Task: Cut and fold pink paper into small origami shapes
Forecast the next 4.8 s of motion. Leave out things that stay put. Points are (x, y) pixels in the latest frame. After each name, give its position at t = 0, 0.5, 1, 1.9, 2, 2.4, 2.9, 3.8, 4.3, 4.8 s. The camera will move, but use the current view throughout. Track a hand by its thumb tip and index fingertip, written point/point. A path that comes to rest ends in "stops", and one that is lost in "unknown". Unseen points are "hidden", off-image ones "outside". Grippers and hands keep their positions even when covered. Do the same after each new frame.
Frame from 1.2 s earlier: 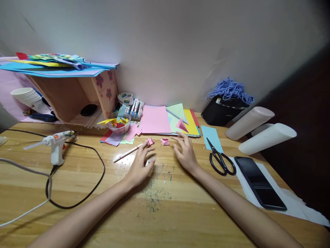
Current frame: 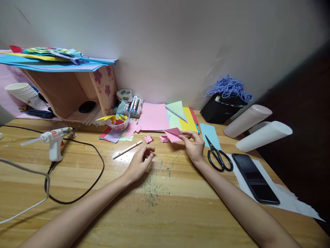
creased pink paper square: (173, 136) (161, 150) (158, 153) (151, 162) (154, 163) (156, 158) (156, 156) (159, 155) (159, 156) (159, 162)
left hand: (153, 154)/(155, 151) (153, 151)/(155, 153) (150, 149)/(148, 152) (147, 152)/(146, 156) (150, 152)/(148, 157) (155, 154)/(152, 160) (156, 155)/(153, 162) (157, 156)/(160, 159) (157, 156)/(159, 159) (158, 159)/(159, 163)
right hand: (181, 136)/(182, 133) (172, 147)/(175, 147) (169, 151)/(170, 150) (162, 165)/(161, 150) (161, 166)/(158, 151) (167, 158)/(162, 147) (162, 162)/(162, 162) (164, 153)/(169, 152) (164, 153)/(166, 152) (162, 158)/(164, 158)

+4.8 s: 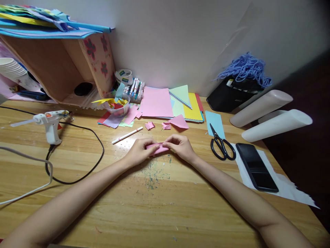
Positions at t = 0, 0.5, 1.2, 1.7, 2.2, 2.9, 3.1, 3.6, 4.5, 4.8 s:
creased pink paper square: (160, 148) (160, 148) (160, 145) (159, 146) (159, 147) (160, 151) (162, 152) (161, 150) (161, 143) (162, 141)
left hand: (159, 146)/(159, 150) (158, 146)/(156, 152) (157, 144)/(154, 149) (158, 144)/(154, 149) (159, 146)/(156, 150) (158, 145)/(155, 152) (160, 149)/(156, 156) (155, 148)/(151, 154) (161, 150)/(162, 136) (162, 149)/(161, 135)
right hand: (163, 144)/(165, 145) (160, 148)/(165, 147) (160, 148)/(162, 147) (165, 141)/(161, 139) (161, 147)/(161, 135) (160, 147)/(160, 149) (161, 148)/(161, 148) (165, 141)/(167, 144) (160, 143)/(164, 148) (161, 144)/(163, 145)

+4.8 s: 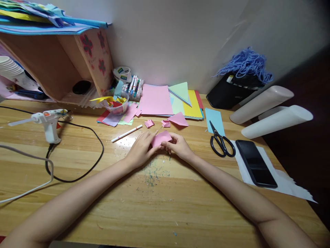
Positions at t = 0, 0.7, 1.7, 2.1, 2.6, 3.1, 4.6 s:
creased pink paper square: (161, 139) (160, 136) (161, 141) (158, 141) (154, 137) (156, 140) (159, 142)
left hand: (161, 146)/(160, 133) (160, 142)/(162, 135) (159, 144)/(161, 150) (158, 144)/(156, 148) (155, 137)/(159, 143) (157, 140)/(158, 139) (157, 142)/(154, 147)
right hand: (161, 142)/(162, 142) (162, 141)/(162, 139) (161, 142)/(162, 142) (163, 142)/(164, 139) (166, 141)/(159, 138) (163, 142)/(163, 142) (163, 140)/(166, 136)

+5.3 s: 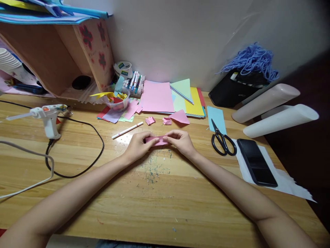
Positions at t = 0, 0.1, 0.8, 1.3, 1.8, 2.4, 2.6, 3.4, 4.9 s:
right hand: (163, 139)/(165, 139) (163, 138)/(165, 139) (164, 139)/(164, 140) (160, 144)/(163, 143) (161, 145)/(159, 142) (166, 136)/(164, 148) (166, 137)/(164, 148) (163, 145)/(164, 150) (165, 137)/(168, 140)

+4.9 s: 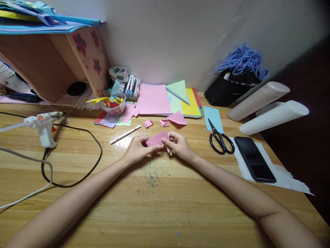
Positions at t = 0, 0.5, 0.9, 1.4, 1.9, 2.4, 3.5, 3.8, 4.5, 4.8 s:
creased pink paper square: (157, 140) (157, 142) (159, 139) (161, 134) (159, 133) (160, 138) (156, 141) (157, 144) (160, 141) (158, 140)
left hand: (161, 146)/(156, 148) (160, 148)/(155, 151) (156, 144)/(155, 144) (153, 137)/(154, 139) (150, 134)/(153, 140) (155, 137)/(158, 136) (156, 144)/(158, 139) (153, 147)/(156, 135) (157, 147)/(156, 149) (156, 146)/(156, 150)
right hand: (163, 140)/(166, 143) (161, 144)/(166, 146) (163, 142)/(165, 145) (165, 138)/(167, 141) (166, 135)/(165, 138) (167, 138)/(166, 140) (164, 138)/(165, 137) (164, 138)/(165, 133) (161, 150)/(161, 141) (162, 147)/(164, 149)

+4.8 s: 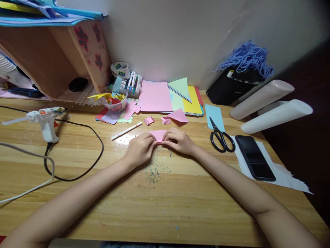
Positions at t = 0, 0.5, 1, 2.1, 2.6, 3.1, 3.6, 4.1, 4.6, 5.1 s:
left hand: (157, 143)/(157, 146) (155, 140)/(152, 143) (155, 141)/(150, 143) (155, 141)/(153, 141) (159, 143)/(158, 142) (149, 144)/(159, 141) (156, 138)/(155, 142) (156, 142)/(160, 142) stops
right hand: (163, 144)/(165, 146) (162, 140)/(167, 140) (161, 139)/(168, 139) (168, 141)/(167, 145) (170, 141)/(168, 145) (167, 143)/(163, 142) (167, 135)/(166, 134) (165, 135)/(164, 132) (165, 140)/(162, 140) (165, 142)/(161, 142)

